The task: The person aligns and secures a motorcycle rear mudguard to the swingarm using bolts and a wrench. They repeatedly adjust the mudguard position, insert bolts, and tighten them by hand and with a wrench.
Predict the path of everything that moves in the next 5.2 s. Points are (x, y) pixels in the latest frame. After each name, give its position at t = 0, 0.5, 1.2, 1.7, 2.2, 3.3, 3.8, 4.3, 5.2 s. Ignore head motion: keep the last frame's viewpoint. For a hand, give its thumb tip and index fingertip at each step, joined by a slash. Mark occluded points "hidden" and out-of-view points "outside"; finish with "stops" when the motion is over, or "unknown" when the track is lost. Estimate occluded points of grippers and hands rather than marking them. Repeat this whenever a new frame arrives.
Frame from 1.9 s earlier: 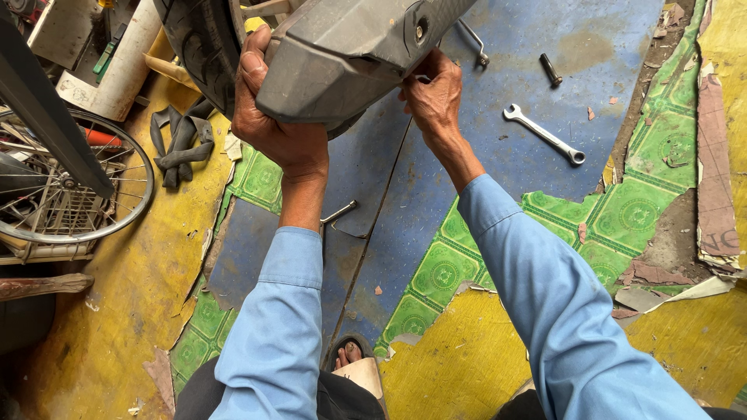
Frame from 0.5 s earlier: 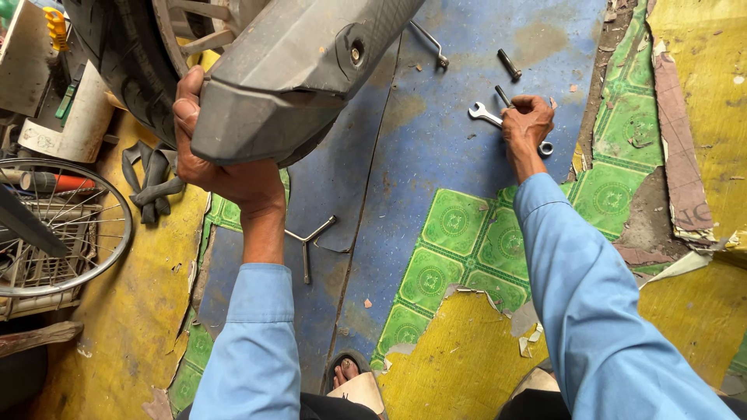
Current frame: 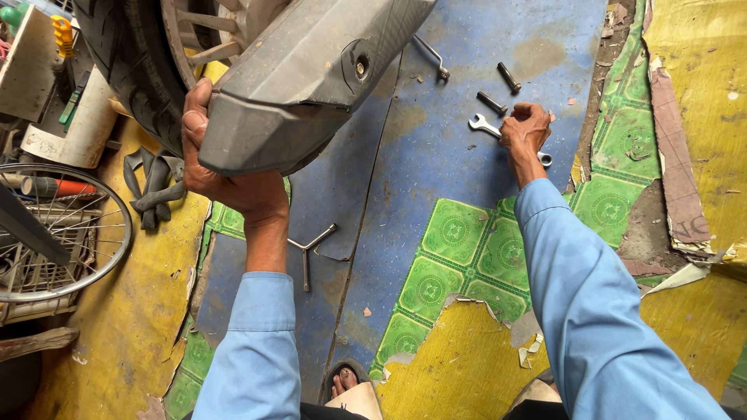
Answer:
motorcycle muffler with grey heat shield: (313, 79) (314, 80) (317, 53) (289, 39) (221, 56) (186, 82) (198, 75) (211, 64) (312, 4)
left hand: (197, 124)/(226, 97) (201, 120)/(225, 97) (199, 111)/(210, 78) (200, 107)/(209, 73) (198, 101)/(204, 75) (184, 106)/(199, 90) (203, 104)/(209, 84) (191, 103)/(200, 81) (158, 113)/(210, 76)
right hand: (509, 117)/(517, 104) (491, 94)/(492, 88) (439, 52)/(438, 49) (451, 35)/(451, 28) outside outside outside outside outside

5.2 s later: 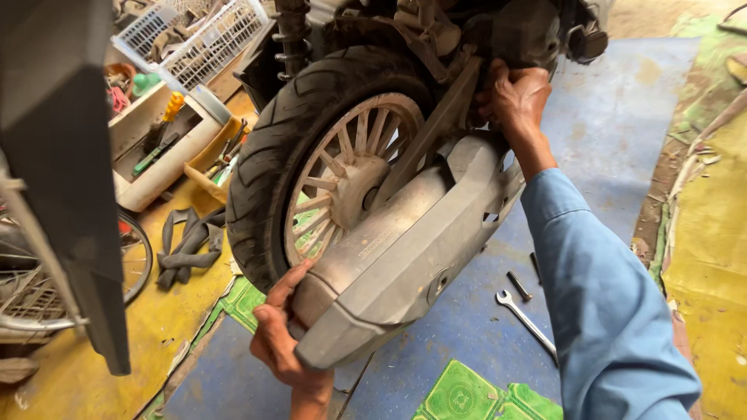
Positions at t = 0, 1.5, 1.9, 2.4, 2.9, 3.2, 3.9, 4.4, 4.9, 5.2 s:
left hand: (254, 311)/(302, 268) (255, 315)/(306, 276) (262, 311)/(306, 276) (263, 310)/(305, 277) (264, 311)/(306, 276) (264, 311)/(305, 278) (268, 312)/(307, 277) (271, 310)/(306, 277) (275, 307)/(306, 278) (277, 307)/(307, 277)
right hand: (497, 59)/(488, 87) (493, 78)/(492, 63) (488, 88)/(493, 62) (484, 86)/(492, 62) (484, 85)/(493, 55) (481, 84)/(490, 58) (499, 55)/(489, 77) (504, 58)/(496, 66) (498, 64)/(494, 71) (501, 66)/(497, 70)

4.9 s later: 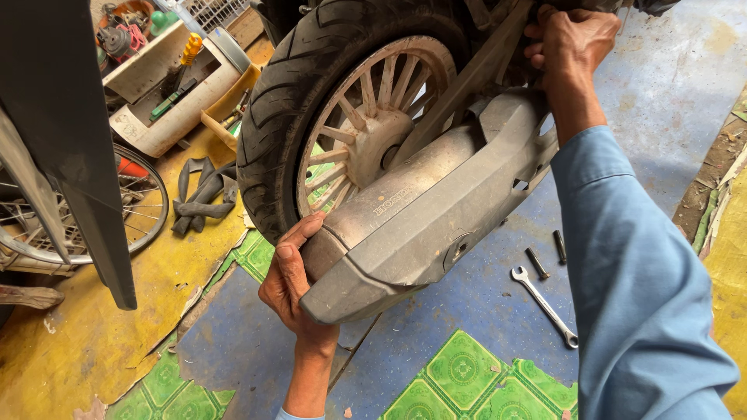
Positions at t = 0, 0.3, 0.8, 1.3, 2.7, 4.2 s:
motorcycle muffler with grey heat shield: (426, 208) (427, 207) (428, 208) (430, 208) (440, 215) (434, 212)
dark flange bolt: hidden hidden hidden hidden (645, 131) (578, 218)
right hand: (549, 8)/(543, 16) (552, 11)/(546, 16) (560, 34)/(559, 19) (548, 36)/(559, 9) (656, 135)/(654, 131) (520, 145)/(527, 138)

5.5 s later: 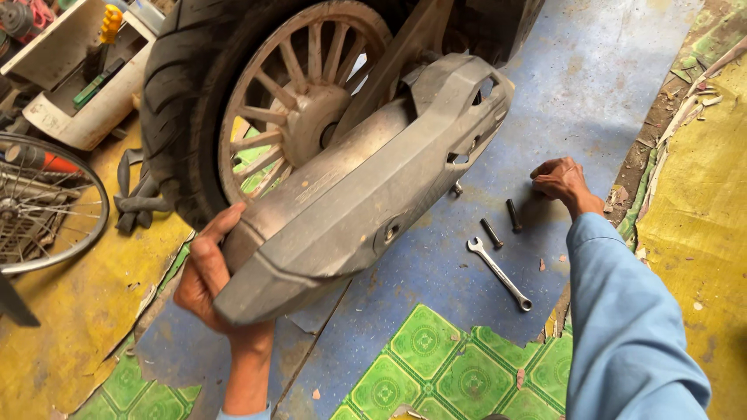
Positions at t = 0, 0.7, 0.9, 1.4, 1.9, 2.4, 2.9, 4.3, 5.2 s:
dark flange bolt: (538, 186) (527, 215) (521, 216) (521, 216) (521, 216) (521, 216) (521, 216) (521, 216) hidden
left hand: (197, 239)/(233, 212) (203, 241)/(238, 215) (203, 240)/(237, 211) (200, 234)/(236, 208) (193, 240)/(236, 211) (193, 241)/(230, 215) (189, 242)/(228, 217) (174, 250)/(217, 227) (161, 251)/(232, 209)
right hand: (536, 180)/(532, 173) (526, 199)/(529, 192) (518, 181)/(522, 178) (442, 140)/(453, 119) (441, 133)/(470, 110) (452, 125)/(454, 118) (441, 133)/(432, 139) (446, 93)/(437, 101) (414, 88)/(409, 96)

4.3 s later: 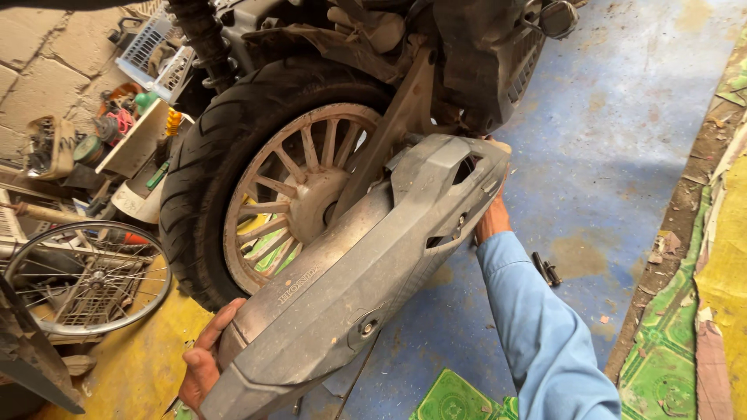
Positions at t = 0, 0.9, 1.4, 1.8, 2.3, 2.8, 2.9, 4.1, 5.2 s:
motorcycle muffler with grey heat shield: (360, 278) (358, 273) (356, 274) (357, 276) (357, 275) (361, 278) (361, 277) (384, 244) (365, 275)
left hand: (187, 352)/(233, 317) (168, 363)/(238, 309) (189, 351)/(240, 311) (191, 353)/(239, 312) (191, 352)/(237, 313) (192, 351)/(241, 313) (192, 352)/(240, 313) (418, 295)/(367, 226) (166, 350)/(250, 299)
right hand: (464, 148)/(458, 154) (430, 147)/(427, 154) (416, 156)/(415, 163) (426, 161)/(425, 168) (429, 159)/(428, 166) (441, 153)/(440, 161) (441, 153)/(440, 161) (442, 145)/(441, 154) (462, 151)/(462, 160)

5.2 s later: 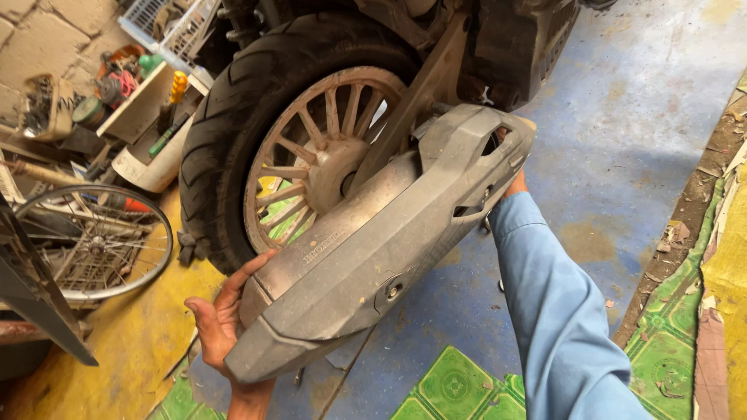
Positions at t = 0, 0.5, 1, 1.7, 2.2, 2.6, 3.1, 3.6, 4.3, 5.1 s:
motorcycle muffler with grey heat shield: (383, 241) (384, 241) (383, 240) (383, 239) (381, 240) (382, 239) (381, 240) (382, 245) (365, 260) (357, 256)
left hand: (183, 302)/(266, 259) (185, 306)/(265, 262) (190, 303)/(269, 261) (196, 299)/(268, 260) (200, 298)/(266, 260) (201, 297)/(267, 261) (201, 297)/(268, 260) (209, 297)/(270, 263) (212, 300)/(272, 264) (220, 295)/(271, 260)
right hand: (476, 131)/(474, 140) (477, 133)/(477, 142) (473, 129)/(473, 138) (470, 128)/(470, 137) (472, 128)/(474, 137) (475, 128)/(476, 137) (481, 130)/(483, 139) (526, 155)/(528, 164) (581, 277)/(577, 237) (581, 261)/(564, 248)

